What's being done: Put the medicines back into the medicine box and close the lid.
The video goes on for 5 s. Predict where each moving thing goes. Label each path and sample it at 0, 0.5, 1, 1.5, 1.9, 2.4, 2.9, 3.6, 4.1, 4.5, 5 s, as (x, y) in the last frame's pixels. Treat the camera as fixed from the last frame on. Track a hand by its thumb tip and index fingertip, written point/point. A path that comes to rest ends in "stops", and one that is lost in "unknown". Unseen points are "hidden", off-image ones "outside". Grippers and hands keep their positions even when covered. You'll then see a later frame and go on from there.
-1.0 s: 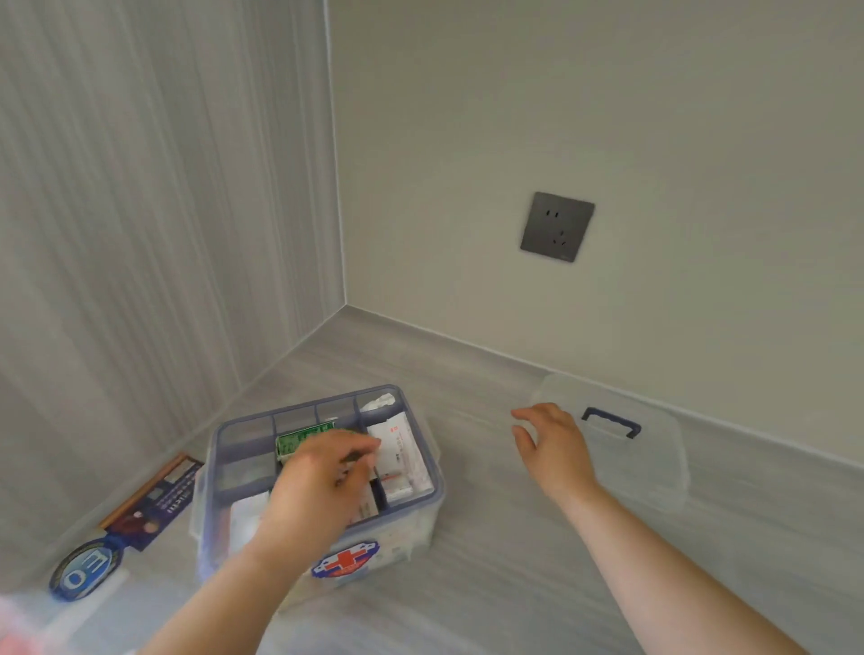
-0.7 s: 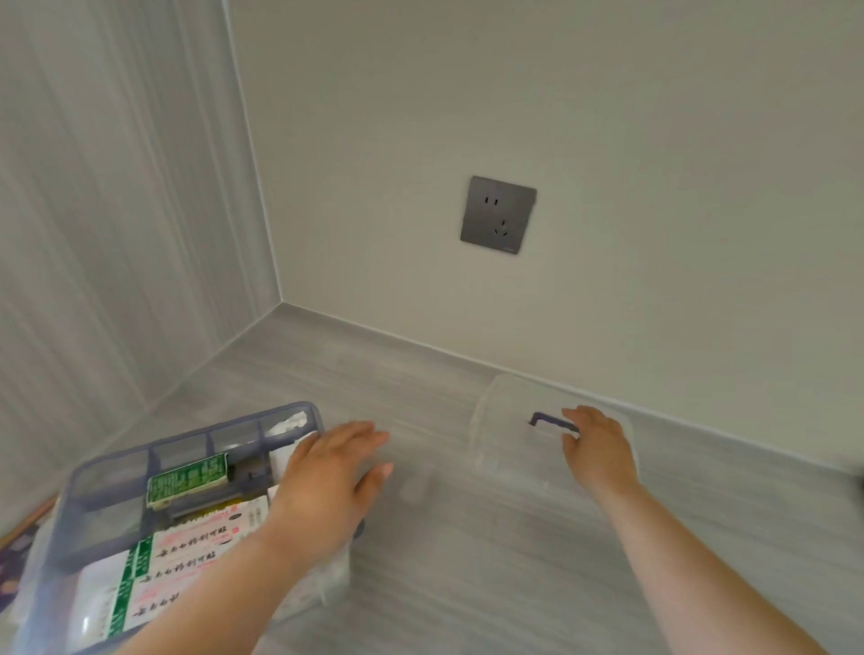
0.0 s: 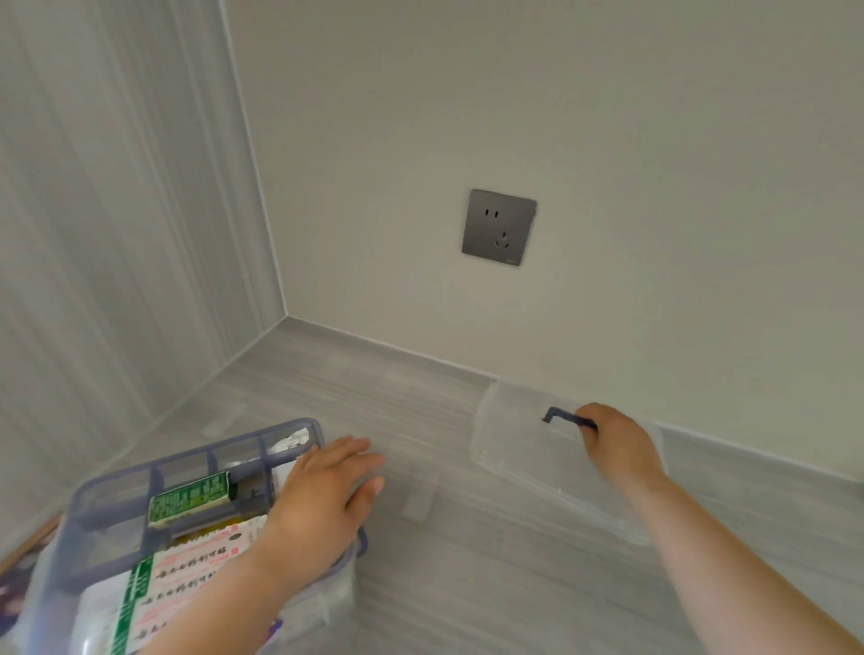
clear plastic medicine box: (192, 556) (192, 556) (192, 556) (192, 556) (192, 556) (192, 556) (192, 556) (223, 549) (229, 511) (233, 434) (239, 389)
clear box lid with blue handle: (567, 452) (290, 468) (119, 563) (98, 575) (136, 560) (155, 548) (141, 557) (141, 553) (137, 514) (155, 410) (181, 349)
left hand: (378, 461)/(390, 436) (44, 595)/(32, 546) (1, 638)/(49, 603) (19, 591)/(31, 552) (47, 590)/(40, 548) (43, 588)/(48, 530) (57, 558)/(4, 511) (206, 581)/(193, 482) (237, 562)/(219, 463) (241, 446)/(217, 384) (269, 364)/(236, 332)
right hand: (588, 420)/(577, 424) (369, 398)/(354, 392) (199, 477)/(171, 479) (155, 517)/(159, 507) (165, 511)/(187, 489) (149, 512)/(180, 438) (149, 501)/(180, 425) (341, 483)/(342, 470) (309, 448)/(318, 414) (289, 371)/(287, 349) (301, 315)/(309, 315)

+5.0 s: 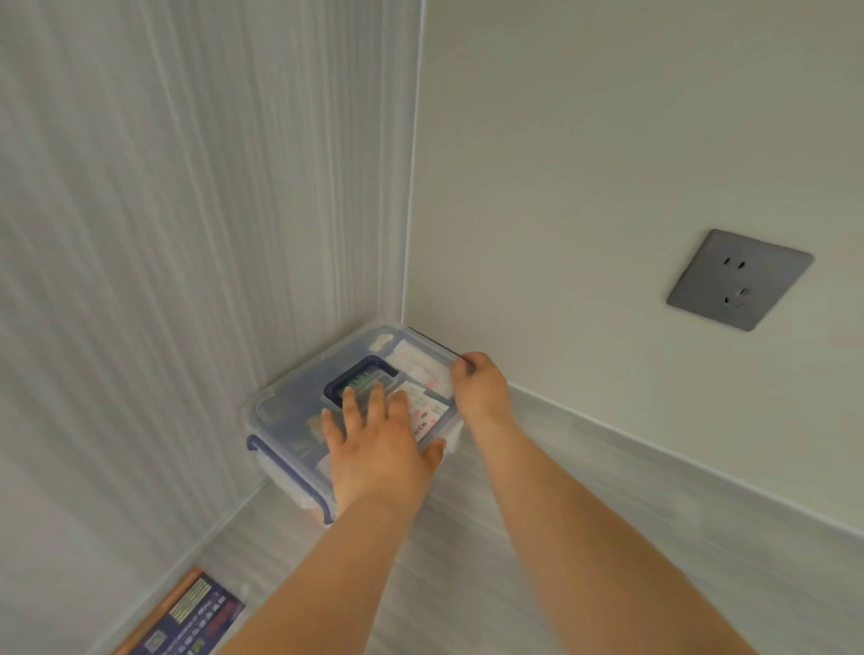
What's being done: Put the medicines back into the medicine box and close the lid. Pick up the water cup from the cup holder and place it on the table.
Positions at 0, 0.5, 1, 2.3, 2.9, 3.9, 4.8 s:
clear plastic medicine box: (356, 421) (371, 393) stops
left hand: (438, 426)/(396, 378) (516, 435)/(520, 418) outside outside outside outside outside
right hand: (461, 361)/(461, 356) (626, 600)/(606, 574) outside unknown

